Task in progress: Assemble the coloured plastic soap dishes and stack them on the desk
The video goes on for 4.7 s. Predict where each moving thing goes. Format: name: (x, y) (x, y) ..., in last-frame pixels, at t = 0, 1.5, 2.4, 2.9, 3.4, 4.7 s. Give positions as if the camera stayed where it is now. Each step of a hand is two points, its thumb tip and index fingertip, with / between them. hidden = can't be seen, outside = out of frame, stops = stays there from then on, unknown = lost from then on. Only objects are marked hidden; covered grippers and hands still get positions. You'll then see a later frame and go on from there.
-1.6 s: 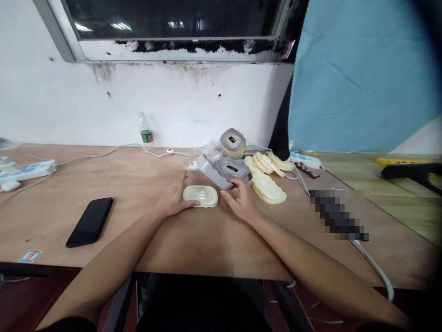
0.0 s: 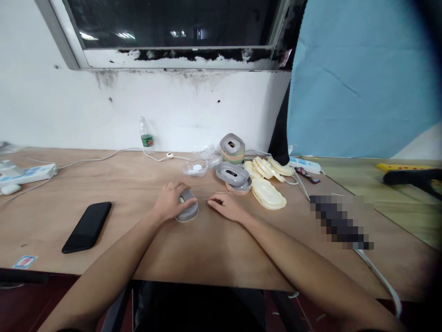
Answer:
grey slotted soap dish tray: (187, 207) (193, 197) (192, 199) (192, 198) (186, 192) (155, 169)
clear plastic lid: (195, 168) (196, 172) (190, 185) (191, 192) (185, 188) (153, 165)
left hand: (195, 200)/(192, 189) (182, 192)/(178, 181) (184, 184)/(174, 173) unknown
right hand: (209, 201)/(207, 203) (210, 179)/(213, 167) (198, 192)/(201, 172) (199, 187)/(197, 180) (197, 194)/(195, 179) (196, 194)/(194, 192)

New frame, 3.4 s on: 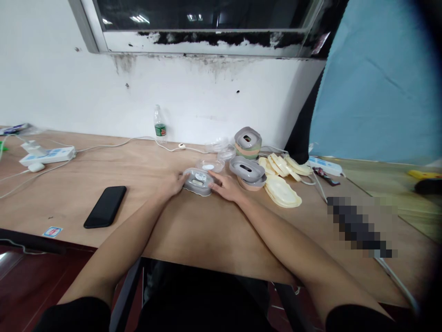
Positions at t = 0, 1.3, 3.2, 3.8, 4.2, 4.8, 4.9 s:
grey slotted soap dish tray: (198, 184) (167, 158) stops
clear plastic lid: (198, 179) (167, 154) stops
cream soap dish base: (282, 191) (282, 191) (279, 192) (276, 189) (262, 189) (236, 189) (225, 196)
right hand: (209, 186)/(208, 172) (208, 186)/(206, 184) (274, 181)/(279, 177) (270, 185)/(278, 178) unknown

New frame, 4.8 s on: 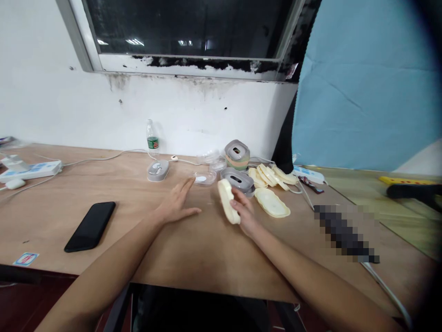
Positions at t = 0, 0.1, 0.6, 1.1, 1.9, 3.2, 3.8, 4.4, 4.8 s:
cream soap dish base: (228, 201) (218, 209) (200, 212) (198, 206) (197, 210) (196, 217) hidden hidden hidden
grey slotted soap dish tray: (238, 180) (238, 180) (236, 180) (238, 181) (208, 191) (195, 205) stops
clear plastic lid: (203, 177) (203, 177) (203, 177) (203, 177) (203, 177) (203, 177) (204, 181) (199, 184) (198, 196)
left hand: (199, 210)/(194, 179) (203, 213)/(200, 182) (188, 201)/(189, 195) (182, 200)/(183, 194) (196, 198)/(193, 177) (185, 198)/(175, 210) (185, 192)/(175, 205) (186, 188)/(185, 180) (187, 189)/(185, 181)
right hand: (231, 199)/(228, 188) (222, 204)/(216, 199) (239, 193)/(237, 186) (242, 193)/(240, 188) (223, 197)/(223, 186) (204, 196)/(205, 197) (213, 187)/(214, 184) (213, 190)/(214, 181) (210, 187)/(208, 189)

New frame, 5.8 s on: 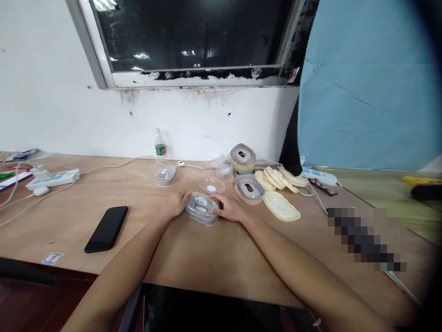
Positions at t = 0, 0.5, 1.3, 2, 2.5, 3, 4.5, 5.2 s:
grey slotted soap dish tray: (166, 176) (166, 176) (166, 176) (155, 182) (153, 178) (153, 182) stops
clear plastic lid: (166, 173) (166, 173) (166, 173) (155, 179) stops
grey slotted soap dish tray: (202, 210) (192, 198) (184, 183) (175, 182) (172, 183) stops
clear plastic lid: (202, 205) (192, 193) (184, 179) (175, 180) (172, 179) stops
cream soap dish base: (281, 207) (281, 207) (281, 207) (281, 207) (281, 207) (276, 206) (205, 198) (207, 206)
left hand: (191, 192)/(190, 202) (180, 192)/(188, 188) (181, 191)/(180, 178) (177, 190)/(170, 178) (175, 189)/(167, 176) (197, 202)/(198, 194) (203, 216)/(202, 187) (204, 219)/(203, 196)
right hand: (210, 211)/(208, 198) (213, 196)/(213, 188) (211, 201)/(210, 198) (212, 201)/(211, 198) (240, 200)/(236, 199) (271, 187)/(271, 187) (225, 201)/(222, 195) (225, 203)/(226, 200)

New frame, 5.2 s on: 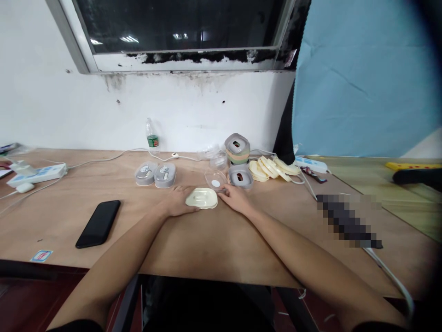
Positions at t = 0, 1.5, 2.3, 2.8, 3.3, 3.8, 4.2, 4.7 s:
grey slotted soap dish tray: (240, 176) (236, 175) (205, 186) (202, 197) (202, 193) (202, 195) stops
clear plastic lid: (215, 180) (215, 180) (215, 180) (215, 180) (215, 180) (215, 180) (205, 179) (201, 177)
left hand: (198, 210)/(197, 188) (197, 200)/(191, 179) (196, 191)/(191, 173) (188, 192)/(182, 200) (190, 189)/(184, 200) (189, 189)/(184, 202) (191, 190)/(183, 202) (190, 187)/(186, 181)
right hand: (220, 194)/(220, 191) (238, 182)/(240, 176) (221, 183)/(219, 177) (211, 187)/(211, 183) (211, 186)/(205, 180) (212, 188)/(206, 185) (215, 185)/(210, 184) (220, 183)/(220, 178)

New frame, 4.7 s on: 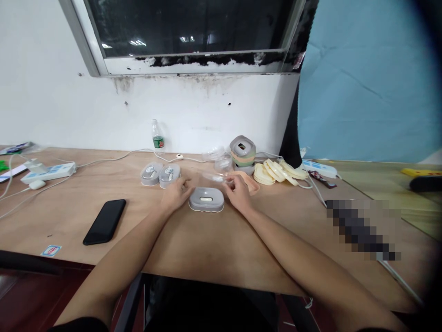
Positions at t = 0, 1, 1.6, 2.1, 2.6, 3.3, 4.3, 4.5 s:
grey slotted soap dish tray: (207, 199) (207, 200) (207, 200) (210, 199) (210, 198) (151, 158) (149, 167) (149, 166)
clear plastic lid: (208, 179) (207, 194) (208, 195) (210, 193) (210, 193) (150, 154) (148, 163) (149, 162)
left hand: (194, 188)/(191, 182) (196, 190)/(196, 186) (197, 191)/(197, 186) (203, 196)/(200, 182) (205, 212)/(208, 186) (159, 170)/(141, 156) (157, 175)/(133, 164) (157, 175)/(134, 164)
right hand: (225, 184)/(225, 180) (218, 189)/(215, 186) (216, 193)/(213, 186) (222, 187)/(219, 182) (222, 186)/(220, 184) (219, 190)/(219, 181) stops

